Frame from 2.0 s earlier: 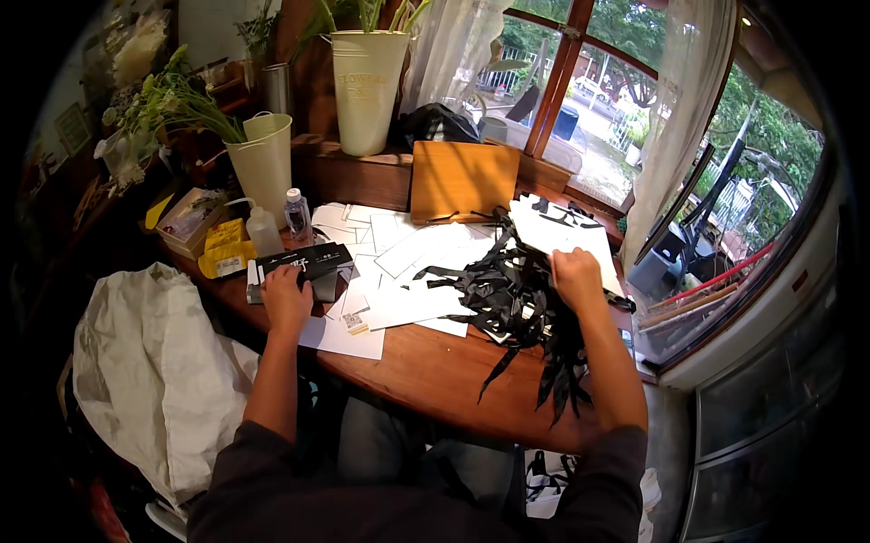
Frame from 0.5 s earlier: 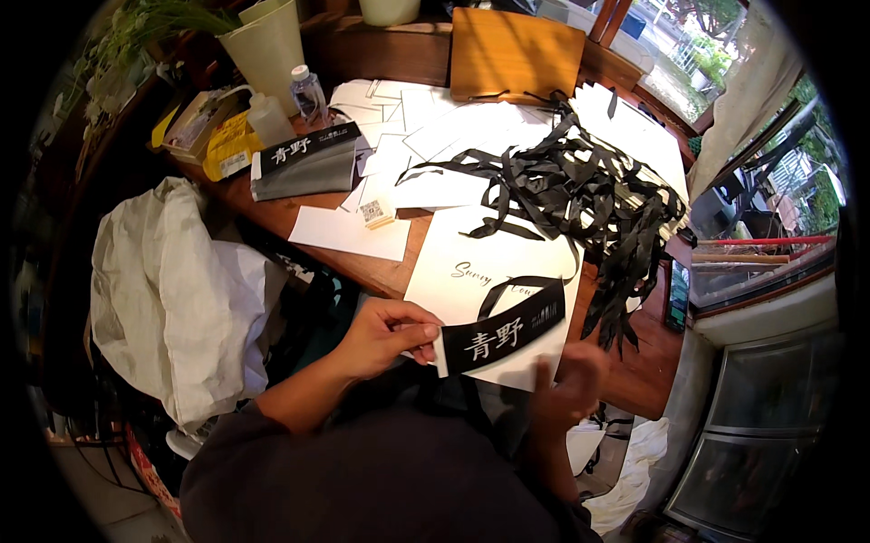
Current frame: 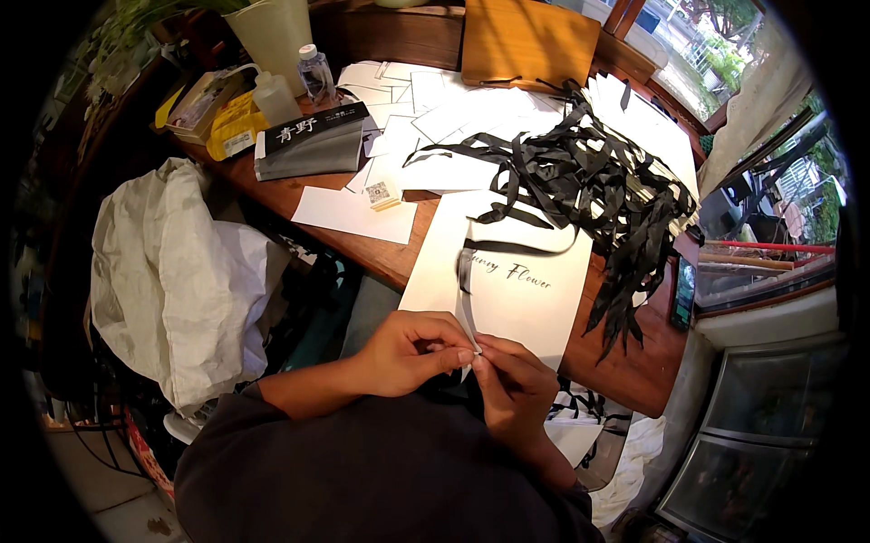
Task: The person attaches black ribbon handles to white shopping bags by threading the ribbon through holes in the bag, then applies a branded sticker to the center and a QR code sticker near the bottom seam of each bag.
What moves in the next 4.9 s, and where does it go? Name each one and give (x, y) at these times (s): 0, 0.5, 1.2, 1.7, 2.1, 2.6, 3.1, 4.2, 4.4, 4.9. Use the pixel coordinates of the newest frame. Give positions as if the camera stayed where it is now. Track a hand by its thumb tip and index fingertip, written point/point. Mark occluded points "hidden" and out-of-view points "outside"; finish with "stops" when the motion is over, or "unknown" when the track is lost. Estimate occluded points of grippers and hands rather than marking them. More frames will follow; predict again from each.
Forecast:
black branded sticker: (466, 305) (452, 295) (528, 381) (609, 449) (473, 418) (470, 344) (418, 282) (396, 230) (454, 252) (521, 253)
white sticker backing paper: hidden hidden (450, 295) (385, 74) (406, 180) stops
left hand: (466, 356)/(471, 358) (476, 382)/(479, 377) (438, 253)/(438, 246) (481, 210)/(476, 167) (462, 472)/(536, 352) (439, 392)/(407, 330) (337, 273)/(342, 256) (319, 252)/(315, 227) (385, 247)/(389, 227) (479, 246)/(486, 225)
right hand: (475, 361)/(479, 348) (487, 377)/(492, 363) (576, 407)/(573, 409) (632, 437)/(632, 454) (509, 406)/(522, 396) (476, 426)/(496, 423) (487, 323)/(503, 305) (589, 307)/(598, 311) (605, 298)/(611, 292) (575, 274)/(572, 263)

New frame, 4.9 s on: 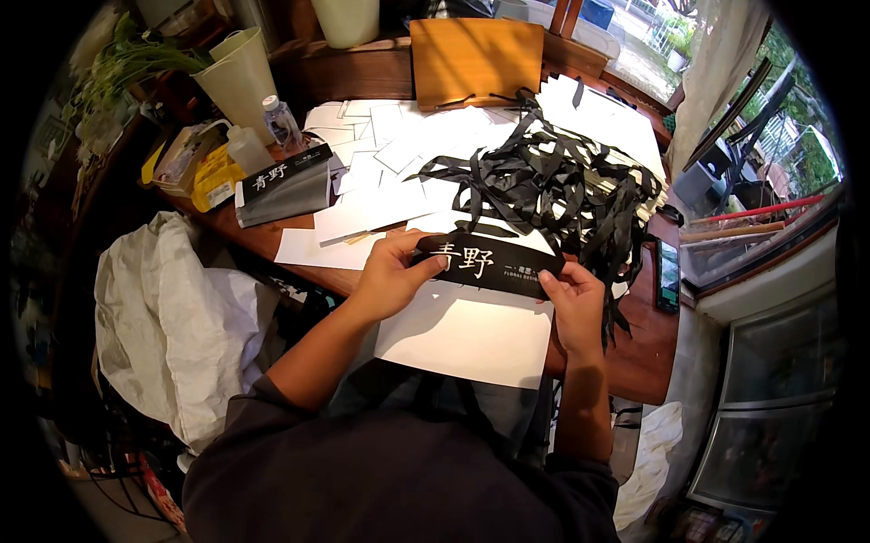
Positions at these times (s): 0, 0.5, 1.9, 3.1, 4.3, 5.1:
left hand: (445, 264)/(449, 243) (427, 265)/(424, 263) (430, 264)/(418, 271) (430, 266)/(418, 264) (501, 274)/(498, 269) (430, 221)/(424, 220)
right hand: (544, 276)/(541, 266) (533, 282)/(540, 277) (529, 284)/(540, 281) (530, 284)/(539, 283) (551, 278)/(549, 277) (528, 285)/(544, 276)

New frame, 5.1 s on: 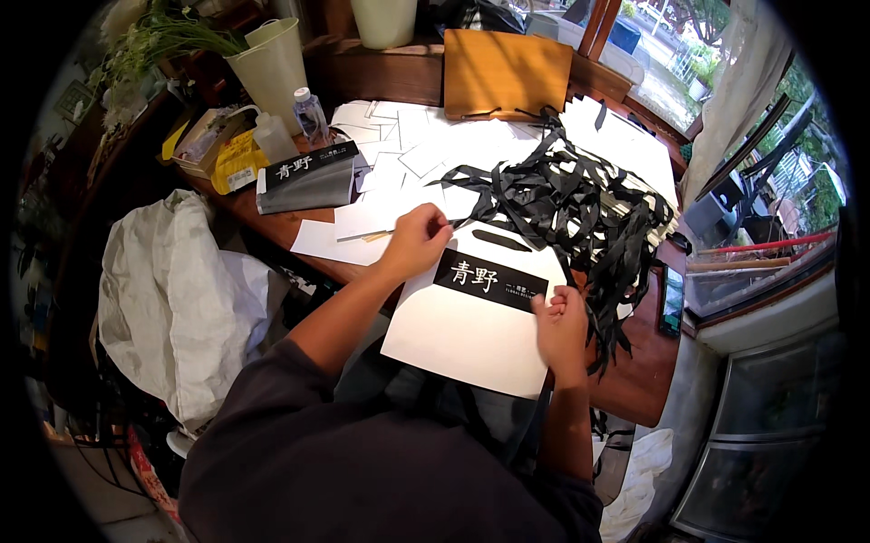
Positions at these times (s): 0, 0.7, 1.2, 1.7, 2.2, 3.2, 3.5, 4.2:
white paper shopping bag with black ribbon handles: (472, 310) (615, 285) (573, 285) (534, 311) (541, 284) (509, 313) (496, 288) (452, 284)
left hand: (448, 227)/(443, 226) (446, 234)/(447, 213) (449, 296)/(464, 259) (453, 303)/(460, 281) (458, 289)/(441, 238) (436, 332)/(462, 316) (427, 280)/(465, 273) (474, 288)/(494, 254)
right hand: (537, 299)/(553, 292) (650, 386)/(652, 371) (626, 372)/(624, 350) (617, 368)/(625, 337) (612, 348)/(610, 320) (593, 304)/(587, 298) (586, 283)/(569, 279) (456, 444)/(415, 392)

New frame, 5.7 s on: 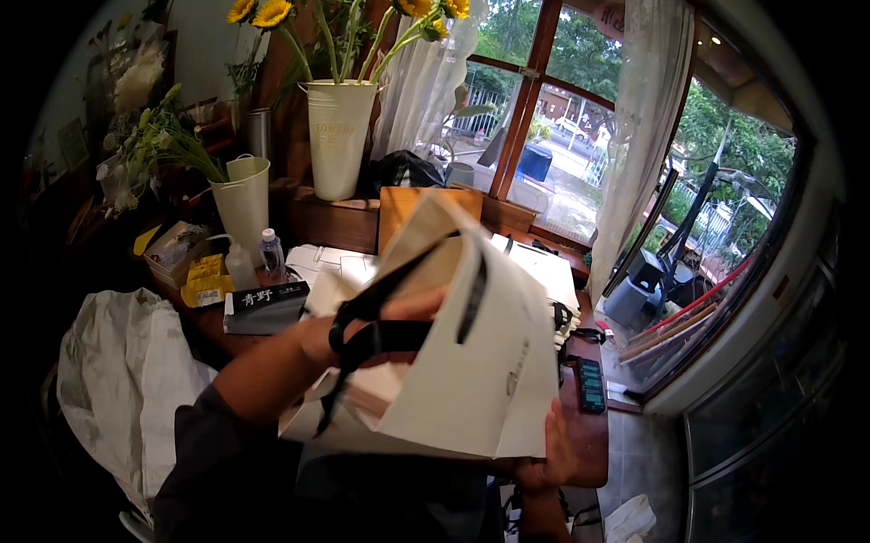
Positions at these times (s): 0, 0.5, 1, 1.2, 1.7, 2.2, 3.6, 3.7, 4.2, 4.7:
white paper shopping bag with black ribbon handles: (455, 346) (442, 350) (421, 353) stops
black branded sticker: (268, 295) (268, 295) (268, 295) (268, 295) (261, 294) (262, 288) (380, 457) (389, 457) (411, 467) (358, 468)
left hand: (398, 349)/(487, 273) (364, 386)/(428, 373) (350, 356)/(363, 343) (296, 371)/(304, 353) (260, 312)/(255, 297) (249, 300)/(246, 296) (337, 467)/(340, 469) (351, 474)/(359, 474) (356, 470)/(359, 471) (367, 497)/(372, 503)
right hand: (510, 438)/(552, 411) (439, 477)/(489, 459) (448, 458)/(498, 437) (455, 457)/(492, 436) (467, 469)/(497, 451) (423, 460)/(441, 449) (454, 498)/(458, 482) (429, 510)/(432, 492) (413, 496)/(417, 502) (367, 507)/(378, 508)

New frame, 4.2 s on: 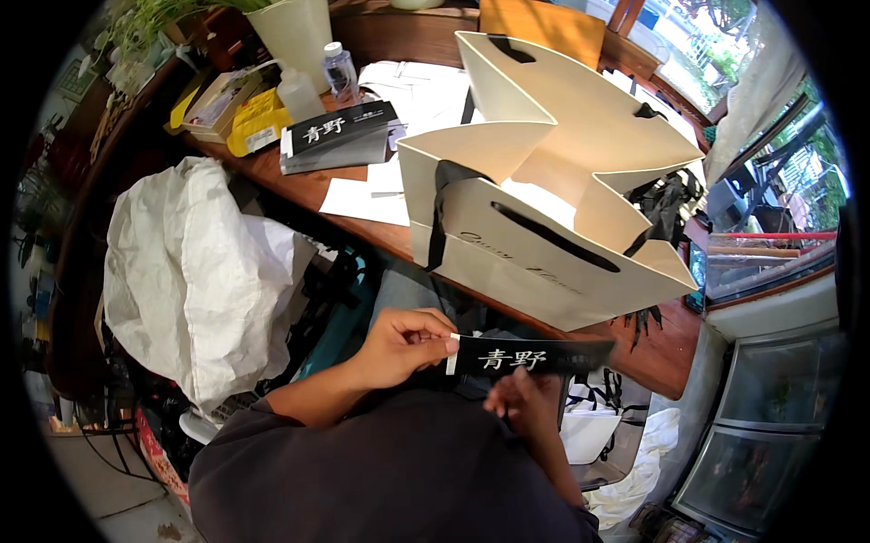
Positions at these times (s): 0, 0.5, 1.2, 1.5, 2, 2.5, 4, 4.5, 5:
black branded sticker: (530, 357) (459, 346) (476, 375) (533, 392) (517, 430) (490, 404) (472, 388) (515, 311) (531, 265)
white sticker backing paper: hidden hidden (445, 364) (437, 336) hidden hidden hidden hidden hidden
left hand: (454, 346)/(457, 346) (459, 379)/(463, 386) (435, 346)/(434, 350) (400, 304)/(393, 310) (496, 436)/(512, 403) (461, 385)/(483, 363) (413, 347)/(423, 339) (437, 260)/(433, 249) (446, 219)/(445, 198)
right hand: (507, 378)/(510, 384) (455, 390)/(466, 390) (497, 375)/(489, 388) (600, 407)/(589, 417) (528, 405)/(521, 419) (503, 409)/(510, 394) (550, 401)/(551, 382) (605, 326)/(623, 310) (607, 291)/(630, 271)

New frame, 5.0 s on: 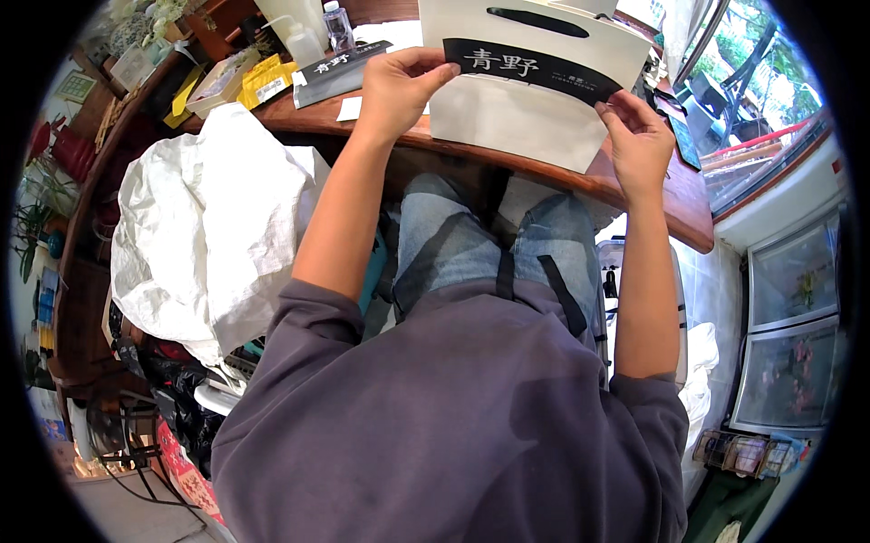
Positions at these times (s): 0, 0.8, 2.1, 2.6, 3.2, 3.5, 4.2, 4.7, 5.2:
white paper shopping bag with black ribbon handles: (527, 98) (527, 98) (527, 98) (527, 98) (527, 98) (527, 98) (527, 98) (527, 98) (534, 75)
left hand: (456, 69)/(450, 57) (461, 67)/(434, 70) (464, 67)/(441, 69) (468, 65)/(440, 72) (468, 66)/(442, 70) (468, 65)/(443, 70) (468, 65)/(445, 70) (469, 66)/(445, 71) (567, 91)/(554, 82)
right hand: (602, 106)/(613, 88) (597, 106)/(613, 110) (595, 104)/(612, 111) unknown

